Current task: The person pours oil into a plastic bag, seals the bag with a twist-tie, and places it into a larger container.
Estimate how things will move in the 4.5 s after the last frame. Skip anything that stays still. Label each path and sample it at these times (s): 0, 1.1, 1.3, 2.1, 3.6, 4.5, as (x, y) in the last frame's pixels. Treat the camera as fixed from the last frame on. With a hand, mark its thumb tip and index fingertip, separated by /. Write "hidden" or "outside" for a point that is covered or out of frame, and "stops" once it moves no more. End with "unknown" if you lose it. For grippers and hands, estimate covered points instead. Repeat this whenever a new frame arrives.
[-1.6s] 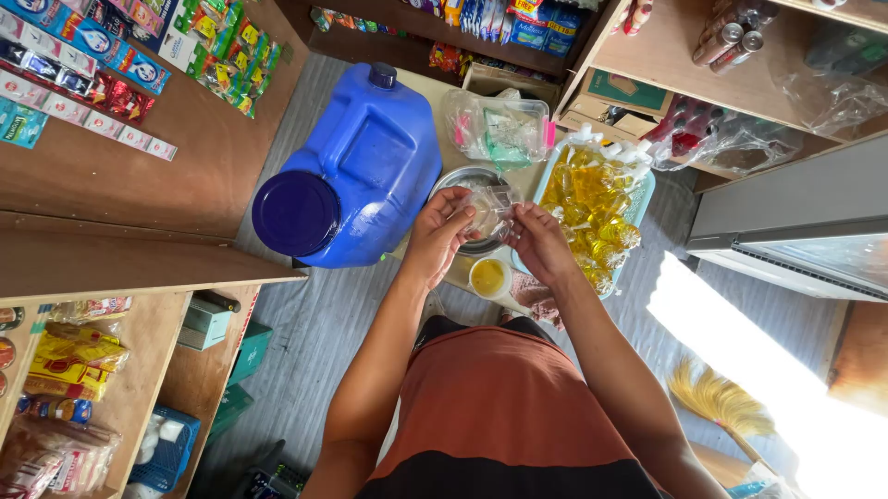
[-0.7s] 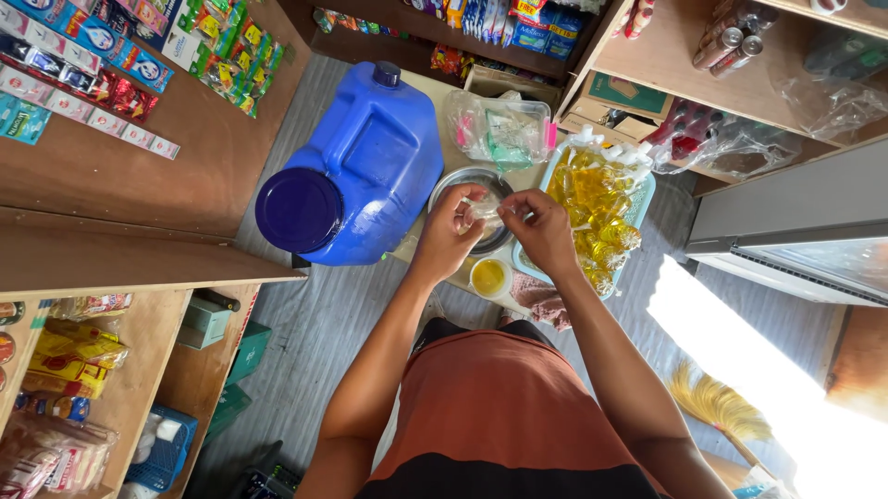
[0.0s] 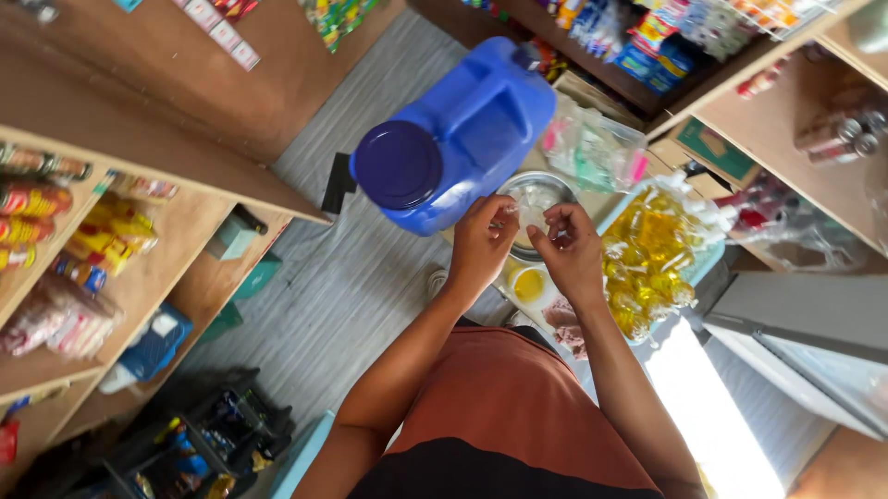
small clear plastic bag: (531, 212) (372, 249) (350, 236) (291, 195) (535, 217) (560, 207)
left hand: (517, 218)/(515, 207) (348, 255)/(346, 244) (333, 243)/(325, 235) (270, 207)/(263, 200) (525, 214)/(522, 198) (563, 224)/(560, 187)
right hand: (531, 227)/(547, 219) (390, 232)/(397, 229) (361, 212)/(370, 207) (316, 185)/(330, 181) (547, 183)/(551, 183) (566, 200)/(572, 190)

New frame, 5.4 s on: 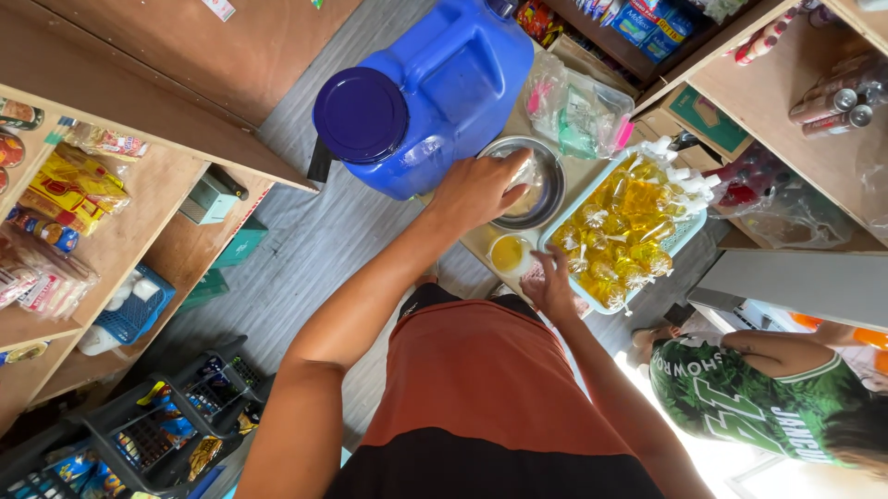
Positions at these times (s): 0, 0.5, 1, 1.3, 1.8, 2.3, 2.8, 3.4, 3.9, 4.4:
small clear plastic bag: (526, 177) (527, 180) (527, 178) (528, 184) (526, 187) (523, 191) stops
translucent plastic measuring cup: (509, 255) (514, 251) (546, 239) (576, 210) (580, 186) (578, 171) (577, 166) stops
left hand: (524, 187)/(526, 149) (522, 186)/(523, 151) (529, 187)/(531, 152) (535, 190)/(542, 159) (534, 197)/(539, 166) (537, 192)/(546, 159) (538, 194)/(549, 161) (545, 193)/(552, 155) stops
right hand: (522, 284)/(534, 251) (518, 274)/(520, 264) (543, 264)/(549, 254) (575, 241)/(581, 234) (580, 225)/(581, 206) (568, 215)/(579, 195) (571, 214)/(581, 191) (577, 212)/(591, 190) stops

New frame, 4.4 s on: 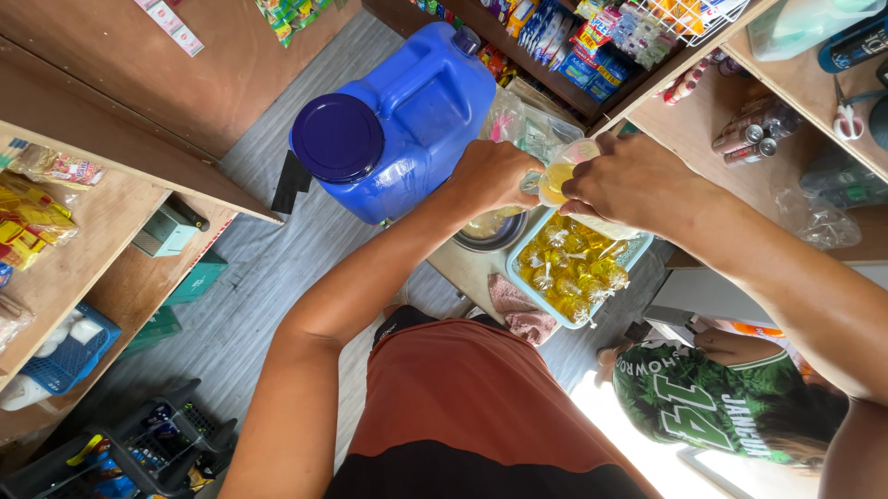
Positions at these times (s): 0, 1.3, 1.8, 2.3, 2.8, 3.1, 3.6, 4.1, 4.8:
translucent plastic measuring cup: (568, 175) (568, 175) (567, 174) (568, 177) (582, 197) (588, 201) (595, 208) (599, 211) (603, 209)
left hand: (535, 205)/(538, 171) (537, 208)/(540, 172) (536, 206)/(540, 171) (534, 207)/(540, 171) (535, 209)/(541, 176) (535, 214)/(542, 175) (537, 215)/(543, 177) (535, 211)/(535, 182) (537, 213)/(522, 183)
right hand: (567, 217)/(580, 196) (566, 218)/(578, 197) (564, 215)/(575, 196) (563, 213)/(574, 194) (559, 216)/(580, 194) (560, 216)/(584, 194) (560, 217)/(583, 196) (557, 217)/(575, 194) (549, 209)/(568, 188)

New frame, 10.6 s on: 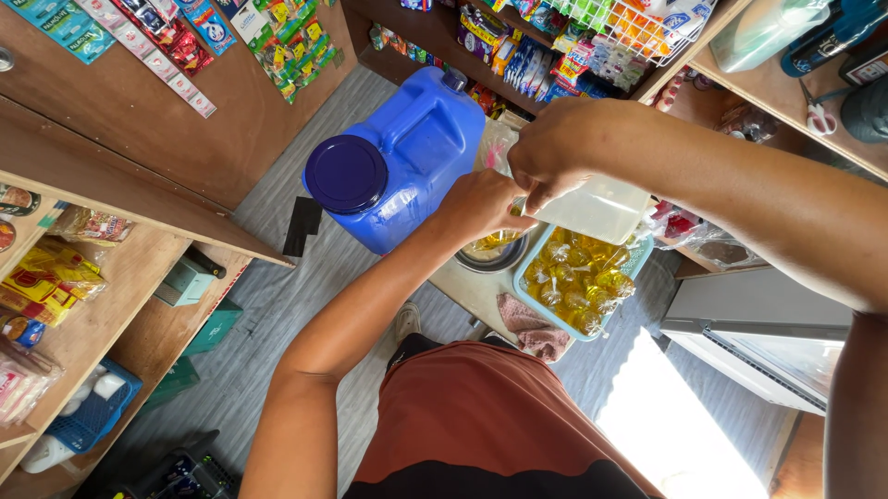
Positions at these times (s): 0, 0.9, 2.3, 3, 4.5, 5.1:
small clear plastic bag: (499, 237) (494, 229) (485, 223) (403, 164) (336, 126) (333, 139)
translucent plastic measuring cup: (592, 205) (552, 216) (498, 285) stops
left hand: (532, 227)/(522, 204) (515, 227)/(515, 194) (498, 238)/(496, 203) (418, 160)/(407, 130) (324, 129)/(320, 115) (315, 105)/(315, 89)
right hand: (533, 215)/(532, 190) (560, 239)/(565, 227) (514, 265)/(515, 260) (413, 123)/(408, 112) (381, 70)/(380, 76) (345, 112)/(344, 105)

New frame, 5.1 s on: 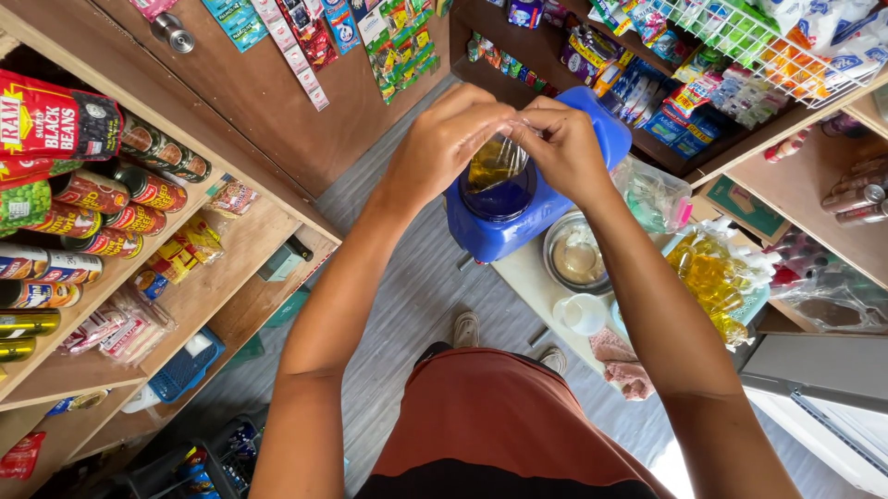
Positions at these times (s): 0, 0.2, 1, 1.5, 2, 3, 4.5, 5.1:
small clear plastic bag: (497, 157) (498, 151) (508, 157) (505, 149) (513, 157) (515, 166) (513, 152) (516, 160)
left hand: (501, 126)/(507, 111) (487, 134)/(484, 97) (520, 141)/(524, 129) (517, 136)/(510, 154) (517, 154)/(523, 151) (521, 154)/(524, 156) stops
right hand: (504, 132)/(503, 124) (507, 122)/(501, 113) (491, 118)/(487, 113) (530, 118)/(529, 95) (534, 135)/(525, 135) (518, 142)/(522, 135) (540, 99)/(549, 91) (498, 136)/(513, 107)

